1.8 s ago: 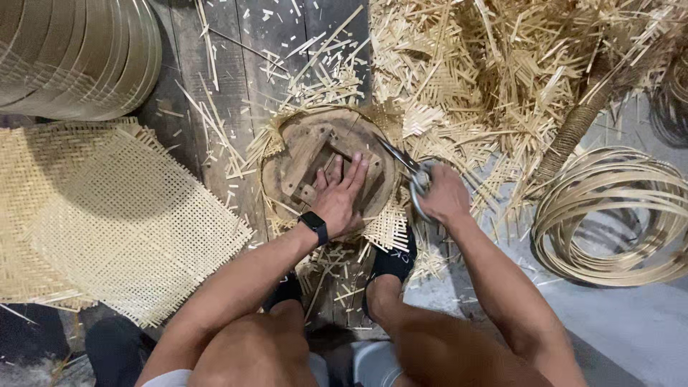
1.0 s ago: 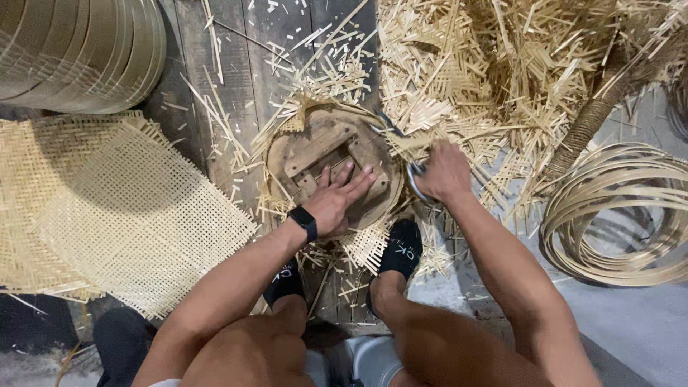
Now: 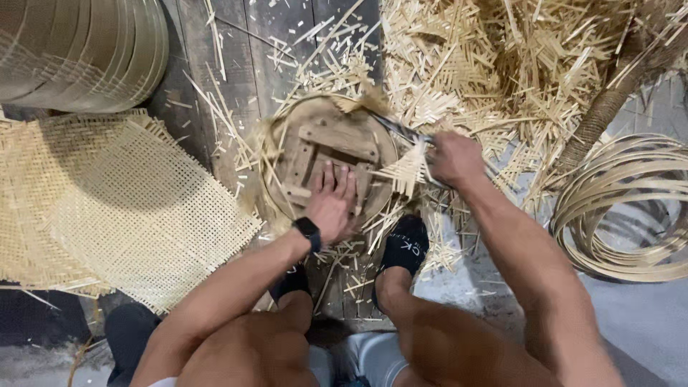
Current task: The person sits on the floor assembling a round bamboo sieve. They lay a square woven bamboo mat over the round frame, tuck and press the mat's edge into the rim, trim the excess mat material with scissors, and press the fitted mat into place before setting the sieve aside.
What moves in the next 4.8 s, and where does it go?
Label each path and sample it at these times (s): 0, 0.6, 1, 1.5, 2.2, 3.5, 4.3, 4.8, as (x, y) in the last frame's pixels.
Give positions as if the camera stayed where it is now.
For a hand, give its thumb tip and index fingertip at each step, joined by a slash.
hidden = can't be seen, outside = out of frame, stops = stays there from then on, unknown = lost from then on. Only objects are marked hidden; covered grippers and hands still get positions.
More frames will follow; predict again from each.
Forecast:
metal scissors: (415, 139) (408, 140) (408, 133) (404, 132) (400, 141) (405, 141) (391, 139) (392, 136)
round wooden mold with square handle: (332, 163) (331, 167) (327, 168) (322, 170) (322, 172) (321, 173) (328, 179) (324, 179)
round bamboo sieve: (332, 166) (331, 169) (327, 169) (322, 171) (322, 173) (321, 174) (328, 180) (324, 180)
left hand: (358, 214)/(350, 169) (329, 225)/(345, 185) (363, 185)/(320, 139) (366, 190)/(331, 136) (350, 217)/(347, 156) (358, 211)/(335, 163) (330, 219)/(348, 183) (315, 220)/(342, 195)
right hand: (432, 154)/(438, 147) (416, 152)/(433, 136) (415, 154)/(433, 139) (405, 150)/(431, 136) (407, 153)/(425, 141) (398, 155)/(421, 143) (414, 151)/(420, 144) (405, 139)/(414, 129)

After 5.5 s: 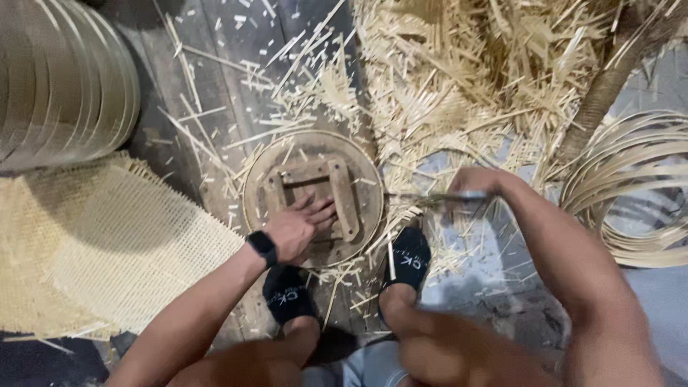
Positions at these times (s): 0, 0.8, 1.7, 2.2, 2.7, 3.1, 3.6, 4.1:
metal scissors: (443, 197) (467, 111) (450, 131) stops
round wooden mold with square handle: (313, 199) (316, 203) (316, 203) (321, 185) (330, 164) (328, 146) (309, 136) (421, 195)
round bamboo sieve: (313, 200) (315, 204) (318, 202) (321, 185) (328, 165) (326, 148) (287, 145) (315, 156)
left hand: (310, 243)/(332, 219) (307, 152)/(300, 158) (318, 130)/(308, 130) (283, 125)/(276, 121) (282, 202)/(282, 207) (314, 217)/(313, 219) (286, 204)/(263, 193) (284, 193)/(250, 139)
right hand: (450, 205)/(457, 201) (462, 142)/(475, 138) (381, 188)/(385, 188) (392, 169)/(393, 166) (397, 177)/(399, 174) (391, 183)/(396, 185) (353, 164)/(347, 134) (469, 162)/(425, 154)

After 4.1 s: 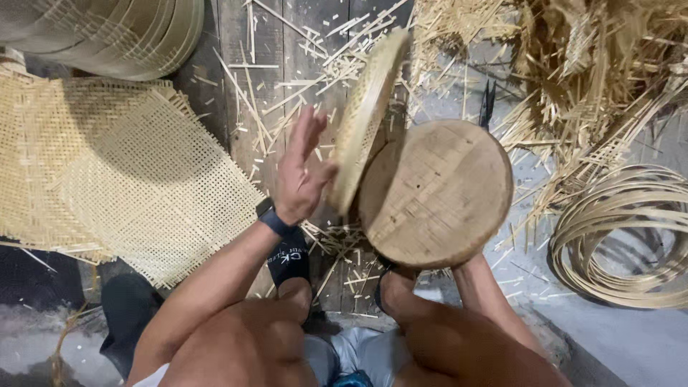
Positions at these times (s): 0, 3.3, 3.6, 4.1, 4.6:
round wooden mold with square handle: (435, 193) (365, 135) (365, 135) (365, 135) hidden
square woven bamboo mat: (167, 188) (167, 188) (176, 178) (247, 158) (360, 144)
left hand: (322, 151)/(298, 97) (46, 5)/outside (208, 216)/(203, 177) (262, 236)/(271, 208) (307, 163)/(281, 135)
right hand: (485, 173)/(443, 160) (401, 209)/(408, 216) (402, 211)/(407, 217) (436, 186)/(422, 192) (419, 151)/(431, 150)

